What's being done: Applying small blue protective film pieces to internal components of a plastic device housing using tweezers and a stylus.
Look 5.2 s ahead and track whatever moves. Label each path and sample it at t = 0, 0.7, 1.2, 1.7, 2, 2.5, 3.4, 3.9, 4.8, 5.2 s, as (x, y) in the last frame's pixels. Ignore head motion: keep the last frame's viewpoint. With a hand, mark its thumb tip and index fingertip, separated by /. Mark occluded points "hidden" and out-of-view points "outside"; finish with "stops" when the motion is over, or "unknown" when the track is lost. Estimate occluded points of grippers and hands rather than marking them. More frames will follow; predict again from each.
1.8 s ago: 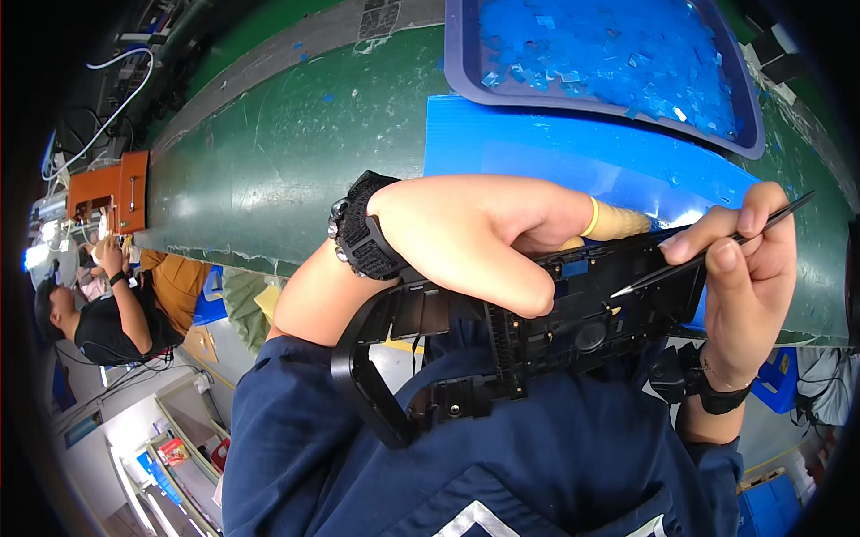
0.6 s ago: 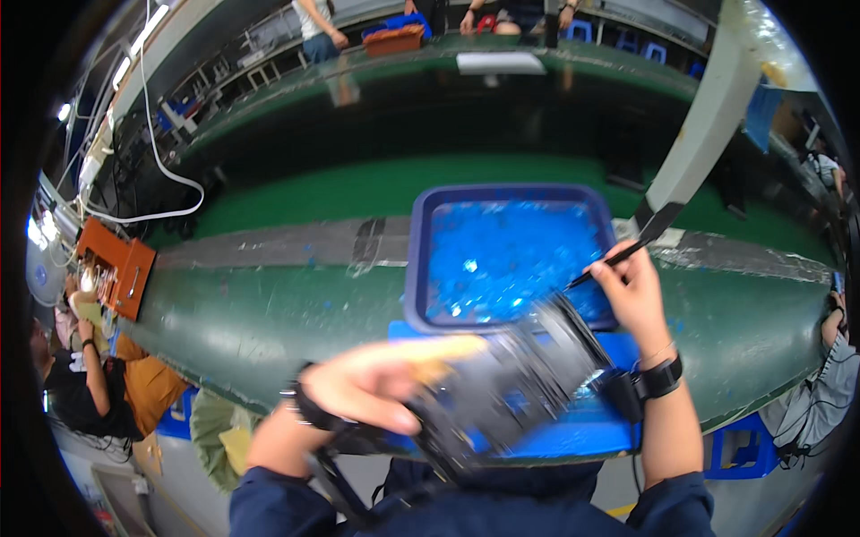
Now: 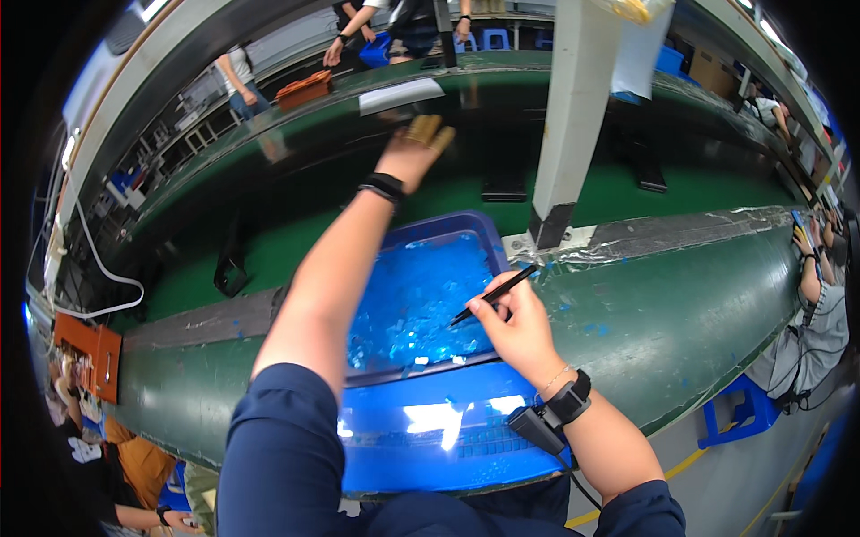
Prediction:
black tweezers: (494, 294) (500, 287) (555, 381) (533, 413) (530, 415) (436, 414) (434, 409) (429, 412) (430, 433) (529, 298)
black plastic device housing: (505, 169) (274, 184) (342, 417) (387, 423) (401, 430) (394, 429) (391, 426) (384, 475) (368, 491) (311, 362)
small blue film piece: hidden hidden hidden (478, 434) (474, 440) (387, 439) (386, 430) (387, 444) (389, 471) hidden
left hand: (421, 155)/(448, 127) (247, 134)/(245, 135) (325, 395)/(346, 356) (370, 418)/(380, 365) (391, 464)/(390, 369) (394, 477)/(374, 369) (384, 443)/(375, 366) (385, 448)/(412, 396) (352, 485)/(417, 428) (282, 374)/(295, 307)
right hand: (475, 303)/(492, 292) (481, 291)/(498, 281) (544, 378)/(563, 361) (520, 414)/(537, 399) (532, 407)/(546, 391) (433, 406)/(444, 386) (426, 405)/(448, 382) (436, 410)/(448, 384) (427, 425)/(443, 405) (514, 303)/(527, 289)

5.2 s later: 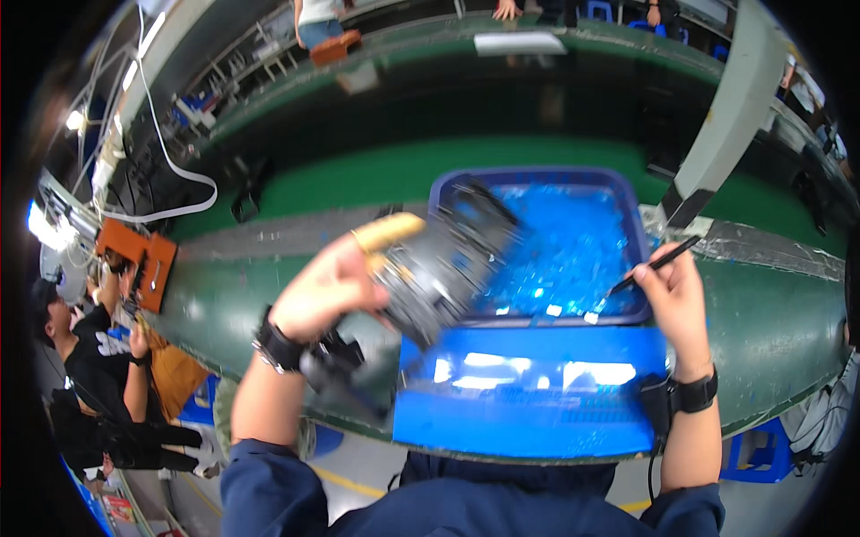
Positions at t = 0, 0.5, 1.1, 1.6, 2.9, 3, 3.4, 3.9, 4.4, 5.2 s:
black tweezers: (654, 266) (619, 276) (639, 266) (641, 384) (557, 372) (557, 373) (571, 377) (550, 367) (556, 371) (542, 388)
black plastic device housing: (417, 289) (270, 233) stops
black plastic device housing: (665, 145) (665, 145) (474, 105) (497, 358) (538, 383) (538, 383) (547, 385) (525, 382) (480, 433) (470, 455)
small blue film piece: hidden hidden hidden hidden (491, 393) (491, 394) (504, 397) (482, 381) (481, 397) (480, 424)
left hand: (388, 297)/(413, 222) (564, 104)/(593, 91) (420, 63)/(415, 63) (475, 342)/(482, 296) (492, 443)/(503, 330) (493, 444)/(504, 331) (505, 445)/(512, 332) (484, 397)/(498, 322) (483, 402)/(525, 359) (455, 444)/(520, 382)
right hand: (639, 267)/(653, 256) (600, 289)/(616, 273) (623, 268)/(638, 258) (636, 380)/(653, 367) (559, 363)/(573, 345) (559, 363)/(573, 345) (573, 365)/(587, 350) (550, 358)/(564, 343) (570, 365)/(583, 342) (541, 379)/(560, 360)

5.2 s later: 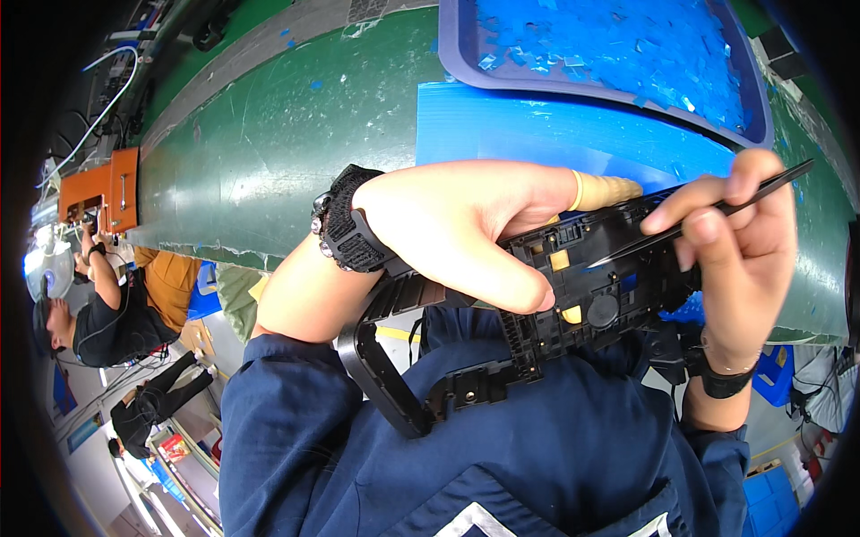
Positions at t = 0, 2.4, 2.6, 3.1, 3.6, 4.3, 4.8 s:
black tweezers: (701, 219) (818, 236) (819, 232) (817, 255) hidden hidden hidden
right hand: (709, 201)/(731, 177) (821, 217)/(817, 218) (824, 228)/(822, 232) (819, 249)/(820, 245) unknown

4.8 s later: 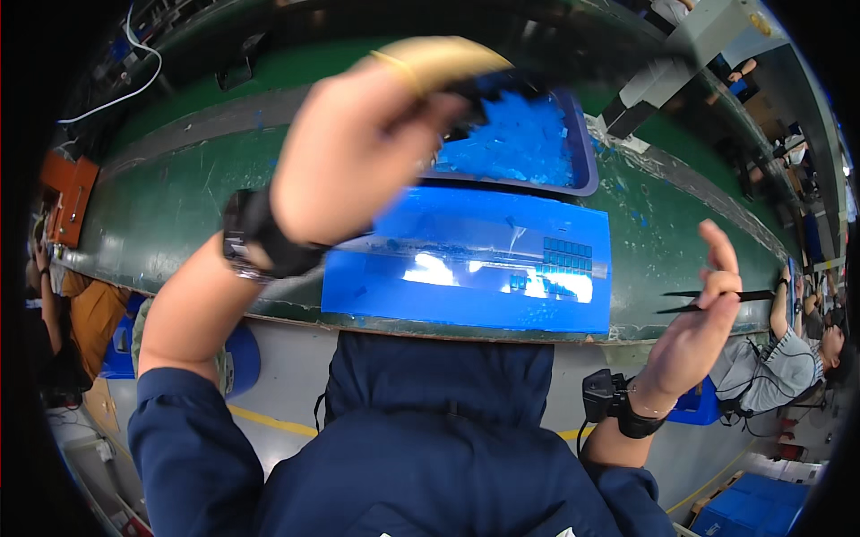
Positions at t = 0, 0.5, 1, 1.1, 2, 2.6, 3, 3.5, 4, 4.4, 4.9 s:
black tweezers: (719, 299) (574, 312) (577, 277) (582, 276) (524, 180) (518, 181) (515, 187) (545, 167) (493, 187) stops
black plastic device housing: (551, 74) (440, 172) (442, 190) (441, 182) (423, 153) (427, 161) (423, 166) (420, 206) (413, 268) (413, 277) (413, 285)
small blue film piece: hidden hidden (514, 288) (524, 289) (457, 211) (454, 211) (442, 204) (433, 220) (423, 235) (432, 242) (433, 242)
left hand: (450, 116)/(479, 93) (423, 149)/(431, 132) (423, 167)/(423, 147) (429, 171)/(428, 143) (454, 250)/(432, 124) (456, 252)/(434, 127) (445, 218)/(436, 146) (439, 196)/(467, 168) (419, 280)/(471, 233) (418, 279)/(474, 233) (426, 276)/(468, 236)
right hand: (724, 289)/(698, 285) (544, 316)/(557, 302) (575, 271)/(586, 266) (587, 267)/(597, 263) (528, 161)/(542, 152) (523, 164)/(538, 156) (515, 173)/(536, 164) (562, 158)/(577, 135) (488, 178)/(510, 164) (492, 186)/(512, 170) (501, 177)/(516, 162)

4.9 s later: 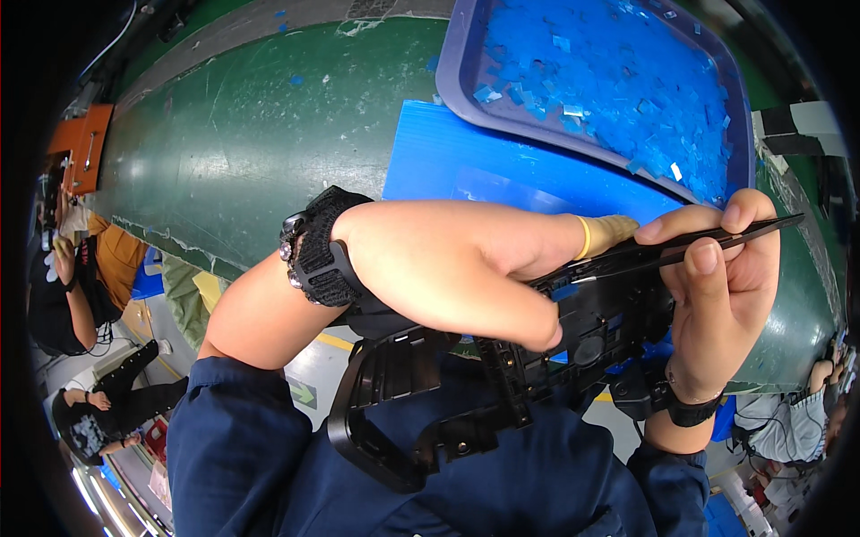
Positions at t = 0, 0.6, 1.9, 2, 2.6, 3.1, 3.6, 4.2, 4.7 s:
black tweezers: (688, 250) (676, 256) (797, 223) (785, 229) hidden hidden (800, 419) (689, 394) (701, 337)
black plastic device housing: (517, 352) (517, 358) hidden hidden outside stops
black plastic device housing: hidden hidden hidden hidden (815, 148) (827, 321) (747, 11) (689, 369) (657, 330)
left hand: (539, 340)/(599, 252) (522, 357)/(599, 264) unknown
right hand: (710, 242)/(726, 210) (693, 250)/(713, 222) (786, 226)/(788, 225) (781, 244)/(778, 250) (801, 165)/(815, 175) (776, 361)/(803, 346) (784, 421)/(776, 406) (660, 383)/(671, 371) (690, 331)/(714, 329)

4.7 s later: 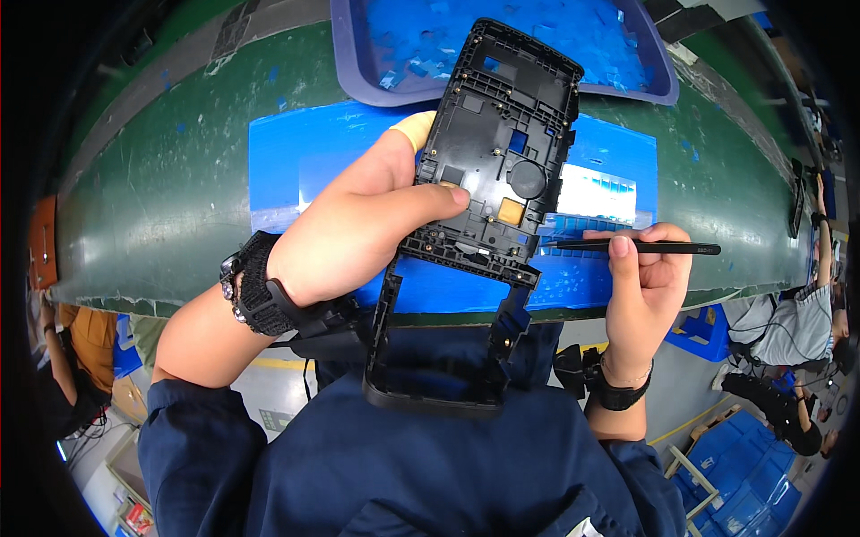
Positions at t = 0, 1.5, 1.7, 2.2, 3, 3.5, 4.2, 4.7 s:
black tweezers: (632, 246) (620, 190) (617, 187) (654, 172) (589, 182) (665, 43) (674, 61) (672, 60)
black plastic device housing: (477, 222) (224, 142) (230, 142) (338, 144) (322, 349) (302, 311) hidden hidden
small blue film piece: (542, 246) (490, 220) (488, 214) (458, 174) (443, 260) hidden hidden hidden
left hand: (466, 195)/(474, 123) (500, 302)/(463, 68) (495, 301)/(467, 72) (458, 189)/(458, 64) (418, 330)/(509, 231) (411, 361)/(536, 231) outside outside
right hand: (615, 243)/(645, 233) (638, 165)/(656, 146) (617, 148)/(654, 144) (686, 158)/(695, 142) (564, 166)/(598, 136) (667, 41)/(680, 45) (656, 51)/(669, 53) (678, 53)/(672, 59)

